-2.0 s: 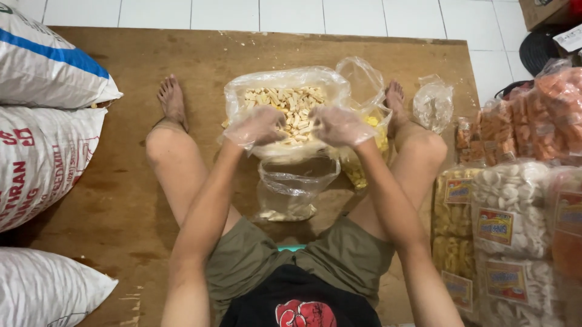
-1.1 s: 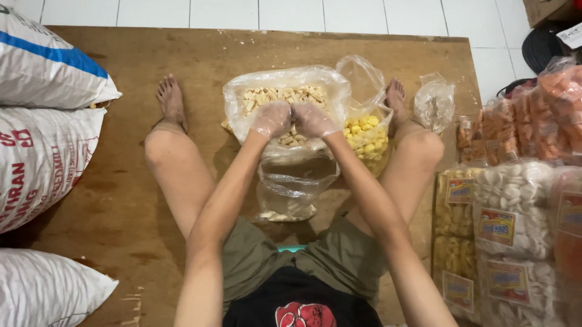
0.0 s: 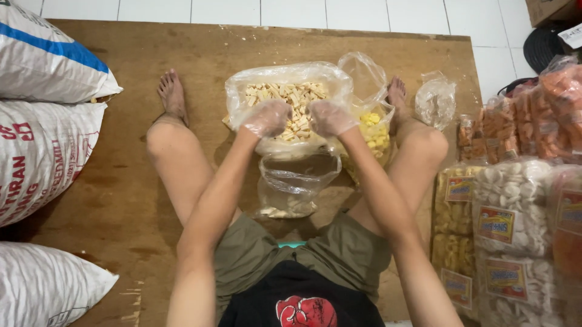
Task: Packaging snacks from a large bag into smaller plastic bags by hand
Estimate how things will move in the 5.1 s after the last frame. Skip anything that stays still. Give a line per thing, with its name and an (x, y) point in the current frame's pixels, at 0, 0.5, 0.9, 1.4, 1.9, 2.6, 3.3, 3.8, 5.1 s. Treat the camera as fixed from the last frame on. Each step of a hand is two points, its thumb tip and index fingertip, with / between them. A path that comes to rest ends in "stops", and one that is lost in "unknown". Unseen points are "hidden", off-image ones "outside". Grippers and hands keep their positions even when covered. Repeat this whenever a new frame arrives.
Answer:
handful of pale snack pieces: hidden hidden (296, 108) (294, 135) hidden hidden hidden hidden hidden
handful of pale snack pieces: hidden hidden hidden hidden hidden (292, 132) (292, 114) hidden hidden
left hand: (281, 124)/(286, 124) (293, 128)/(289, 126) (296, 114)/(289, 117) (292, 137)/(284, 138) (295, 127)/(294, 128) (285, 138)/(283, 137) (290, 130)/(286, 127) (273, 136)/(274, 134) (284, 150)/(286, 145)
right hand: (308, 130)/(311, 121) (292, 130)/(298, 129) (297, 120)/(297, 115) (299, 141)/(298, 137) (304, 132)/(304, 127) (296, 138)/(295, 134) (286, 132)/(286, 119) (296, 141)/(294, 129) (298, 159)/(295, 154)

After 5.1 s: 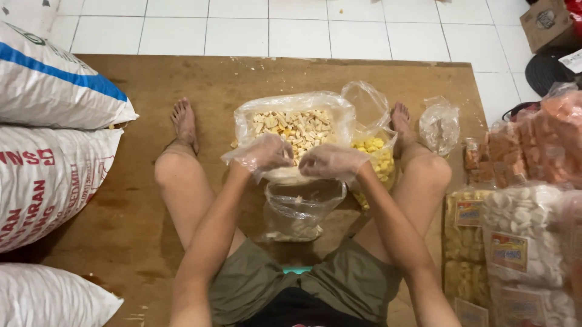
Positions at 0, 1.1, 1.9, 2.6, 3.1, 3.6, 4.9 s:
left hand: (290, 167)/(292, 163) (297, 151)/(294, 151) (297, 144)/(298, 143) (287, 160)/(288, 154) (294, 150)/(291, 147) (295, 160)/(290, 160) (294, 150)/(292, 153)
right hand: (303, 176)/(301, 172) (298, 155)/(300, 152) (304, 151)/(304, 147) (309, 154)/(308, 153) (292, 157)/(299, 148) (302, 166)/(298, 160) (297, 157)/(301, 155)

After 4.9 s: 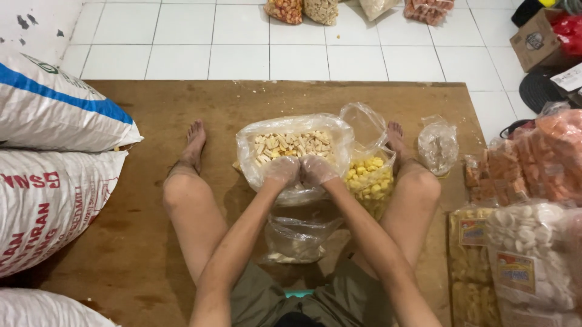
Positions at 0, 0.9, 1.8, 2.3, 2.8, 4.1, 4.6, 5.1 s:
handful of pale snack pieces: hidden hidden hidden (294, 151) (298, 183) hidden hidden hidden
handful of pale snack pieces: hidden hidden hidden hidden hidden (291, 162) (294, 142) (306, 180)
left hand: (296, 169)/(294, 171) (299, 167)/(298, 163) (294, 177)/(290, 175) (295, 163)/(293, 163) (290, 190)/(293, 174) (290, 162)/(288, 163) (291, 150)/(289, 145) (298, 195)/(299, 190)
right hand: (299, 175)/(302, 173) (305, 165)/(298, 157) (290, 178)/(292, 171) (292, 163)/(289, 162) (310, 197)/(302, 188) (287, 166)/(289, 160) (286, 151)/(289, 145) (304, 193)/(298, 182)

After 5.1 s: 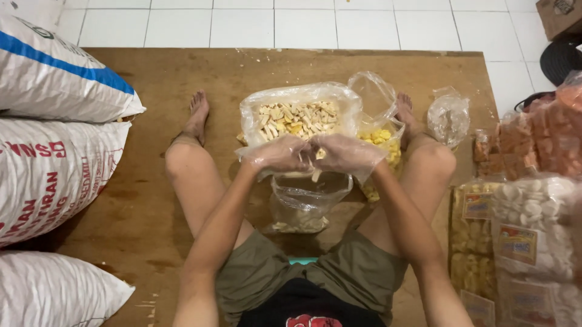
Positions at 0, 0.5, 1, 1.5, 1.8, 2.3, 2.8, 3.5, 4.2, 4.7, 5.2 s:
handful of pale snack pieces: hidden hidden (305, 138) (305, 157) hidden hidden hidden hidden hidden hidden hidden
handful of pale snack pieces: hidden hidden hidden hidden hidden hidden (304, 138) (306, 173) hidden hidden hidden
left hand: (306, 170)/(307, 165) (298, 142)/(290, 140) (302, 138)/(297, 140) (303, 173)/(300, 169) (294, 156)/(295, 147) (301, 147)/(298, 146) (298, 141)/(298, 141) (297, 178)/(296, 176) (298, 150)/(295, 147) (294, 150)/(294, 148) (299, 156)/(294, 152)
right hand: (314, 169)/(308, 157) (295, 152)/(298, 144) (304, 146)/(305, 142) (313, 171)/(311, 171) (311, 156)/(307, 151) (308, 153)/(308, 146) (301, 144)/(305, 141) (308, 179)/(308, 175) (305, 155)/(309, 152) (307, 151)/(307, 146) (309, 154)/(301, 142)

